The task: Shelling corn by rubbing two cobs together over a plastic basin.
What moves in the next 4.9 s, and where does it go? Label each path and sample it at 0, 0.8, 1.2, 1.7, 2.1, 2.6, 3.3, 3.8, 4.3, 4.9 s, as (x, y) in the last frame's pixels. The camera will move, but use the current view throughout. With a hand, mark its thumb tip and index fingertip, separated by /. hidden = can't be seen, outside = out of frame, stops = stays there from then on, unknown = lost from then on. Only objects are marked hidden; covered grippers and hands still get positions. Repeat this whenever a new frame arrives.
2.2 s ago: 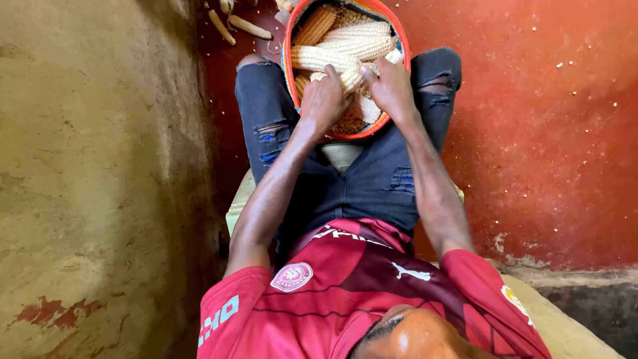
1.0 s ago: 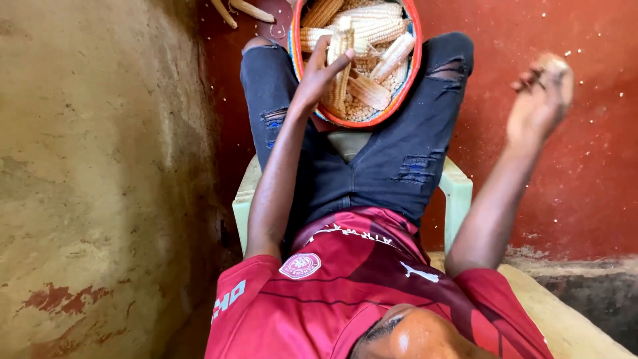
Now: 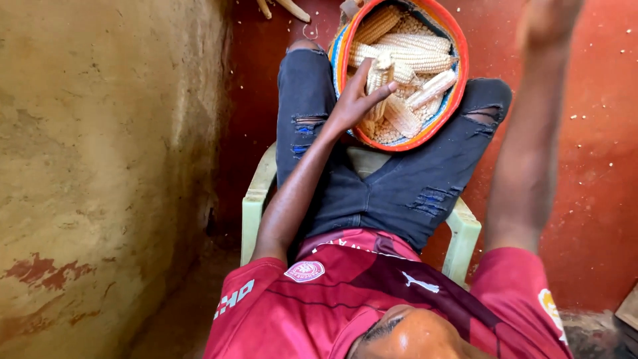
white corn cob with dark marks: (379, 85) (404, 82) (400, 93) (405, 94) (388, 88) (379, 97) (382, 90) (394, 94) (401, 106) (393, 106)
left hand: (394, 86)/(383, 62) (400, 68)/(407, 49) (410, 60)/(420, 63) (408, 61)/(421, 47) (397, 58)/(401, 43) (386, 65)/(397, 63) (376, 47)/(393, 44) (390, 54)/(399, 40) (410, 64)/(427, 69) (401, 55)/(413, 72)

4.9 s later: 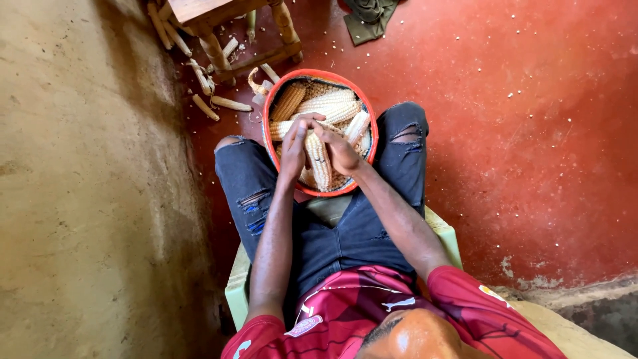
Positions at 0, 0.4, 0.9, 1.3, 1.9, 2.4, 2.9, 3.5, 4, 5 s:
left hand: (303, 121)/(321, 129) (311, 124)/(325, 132) (304, 122)/(318, 126) (304, 121)/(316, 129) (307, 123)/(320, 129) (301, 120)/(314, 118) stops
right hand: (315, 132)/(305, 133) (318, 137)/(310, 137) (314, 138)/(300, 132) (306, 146)/(301, 134) (309, 137)/(306, 145) (316, 130)/(309, 139) (310, 138)/(304, 133) (313, 131)/(302, 135) (319, 127)/(304, 132) (318, 125)/(303, 128)

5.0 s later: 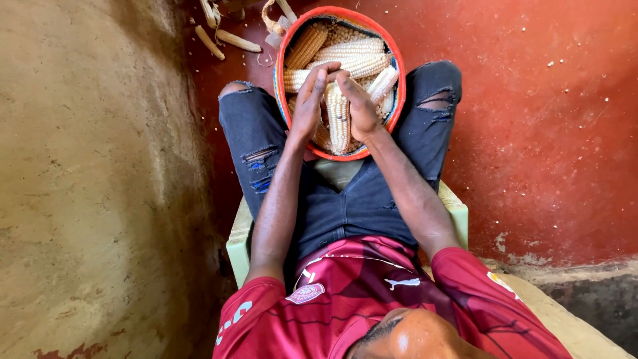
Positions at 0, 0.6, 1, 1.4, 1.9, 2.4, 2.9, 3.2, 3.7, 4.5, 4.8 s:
white corn cob with dark marks: (338, 117) (336, 118) (338, 119) (335, 119) (335, 118) (333, 119) (334, 116) (336, 115) (339, 115) (320, 110) (324, 107)
left hand: (323, 73)/(338, 66) (322, 74)/(340, 67) (323, 74)/(342, 69) (317, 71)/(338, 68) (318, 70)/(339, 69) (316, 71)/(338, 68) (317, 70)/(337, 69) (316, 69)/(337, 68) (318, 70)/(338, 70) (304, 71)/(306, 66) (303, 73)/(312, 56)
right hand: (340, 77)/(322, 78) (338, 80)/(322, 79) (332, 86)/(322, 80) (327, 101)/(319, 78) (325, 97)/(320, 80) (335, 87)/(319, 79) (337, 81)/(321, 78) (333, 84)/(324, 80) (337, 80)/(327, 81) (330, 94)/(332, 78) (320, 105)/(324, 81)

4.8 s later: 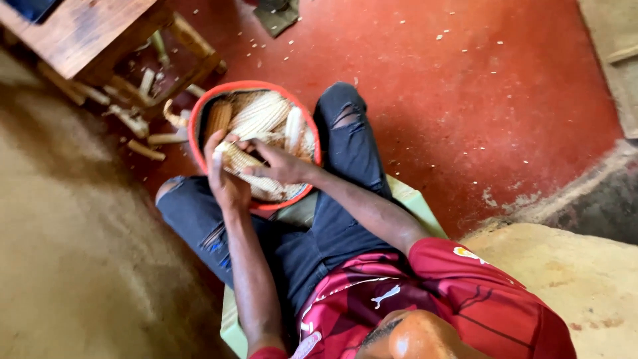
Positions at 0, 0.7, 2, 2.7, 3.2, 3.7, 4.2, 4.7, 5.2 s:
left hand: (215, 152)/(218, 134) (229, 150)/(231, 140) (233, 132)/(244, 133) (222, 144)/(235, 130) (233, 144)/(235, 138) (228, 143)/(235, 139) (230, 143)/(234, 136) (241, 147)/(218, 124) (236, 145)/(228, 133)
right hand: (242, 170)/(238, 149) (246, 164)/(246, 162) (245, 161)/(241, 144) (245, 161)/(244, 151) (245, 162)/(242, 154) (242, 162)/(238, 143) (246, 151)/(240, 139) (253, 147)/(247, 165) (241, 157)/(238, 154)

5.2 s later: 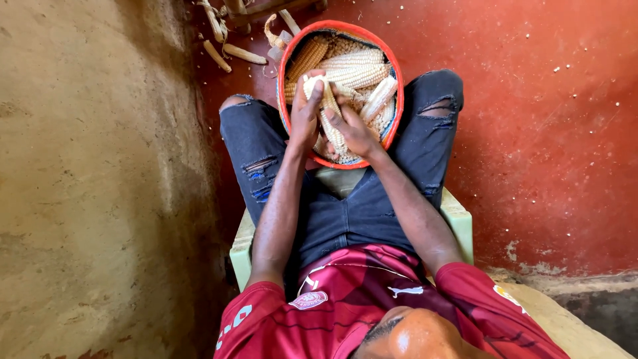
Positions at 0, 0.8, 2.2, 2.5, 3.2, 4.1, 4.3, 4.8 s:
white corn cob with dark marks: (327, 113) (325, 110) (327, 108) (333, 114) (352, 105) stops
left hand: (325, 86)/(321, 71) (325, 85)/(320, 73) (331, 93)/(321, 71) (311, 89)/(337, 81) (284, 147)/(302, 144) (286, 160)/(304, 153) stops
right hand: (327, 100)/(321, 96) (331, 105)/(322, 90) (339, 106)/(329, 87) (334, 113)/(325, 98) (358, 100)/(337, 99) stops

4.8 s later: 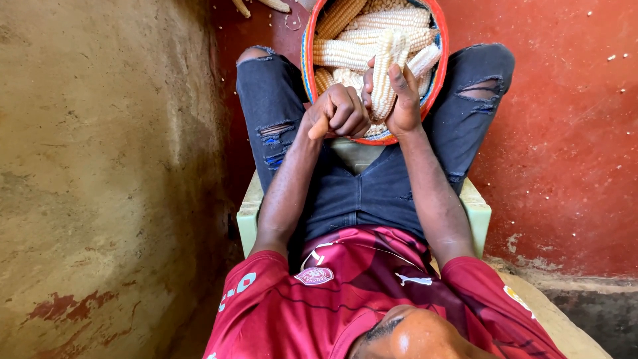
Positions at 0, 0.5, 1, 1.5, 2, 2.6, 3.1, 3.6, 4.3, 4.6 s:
white corn cob with dark marks: (387, 75) (385, 76) (381, 75) (381, 76) (391, 100) (373, 64) (327, 49) (346, 52) (342, 49) (347, 52)
full white corn cob: (341, 54) (341, 54) (341, 54) (341, 54) (341, 54) (341, 54) (356, 42) (349, 63) (369, 68) (363, 67)
left hand: (311, 133)/(330, 127) (312, 157)/(328, 157) (308, 188)/(329, 192) (310, 193)/(332, 197) (305, 35)/(326, 57) (366, 57)/(374, 30) (305, 31)/(347, 44) (338, 35)/(354, 40) (332, 35)/(342, 33) (338, 34)/(350, 40)
right hand: (396, 68)/(372, 66) (394, 69)/(370, 66) (389, 69)/(367, 67) (388, 70)/(367, 68) (429, 99)/(378, 85) (393, 68)/(363, 52) (354, 77)/(353, 46) (351, 74)/(366, 34) (370, 54)/(382, 24) (363, 71)/(377, 36)

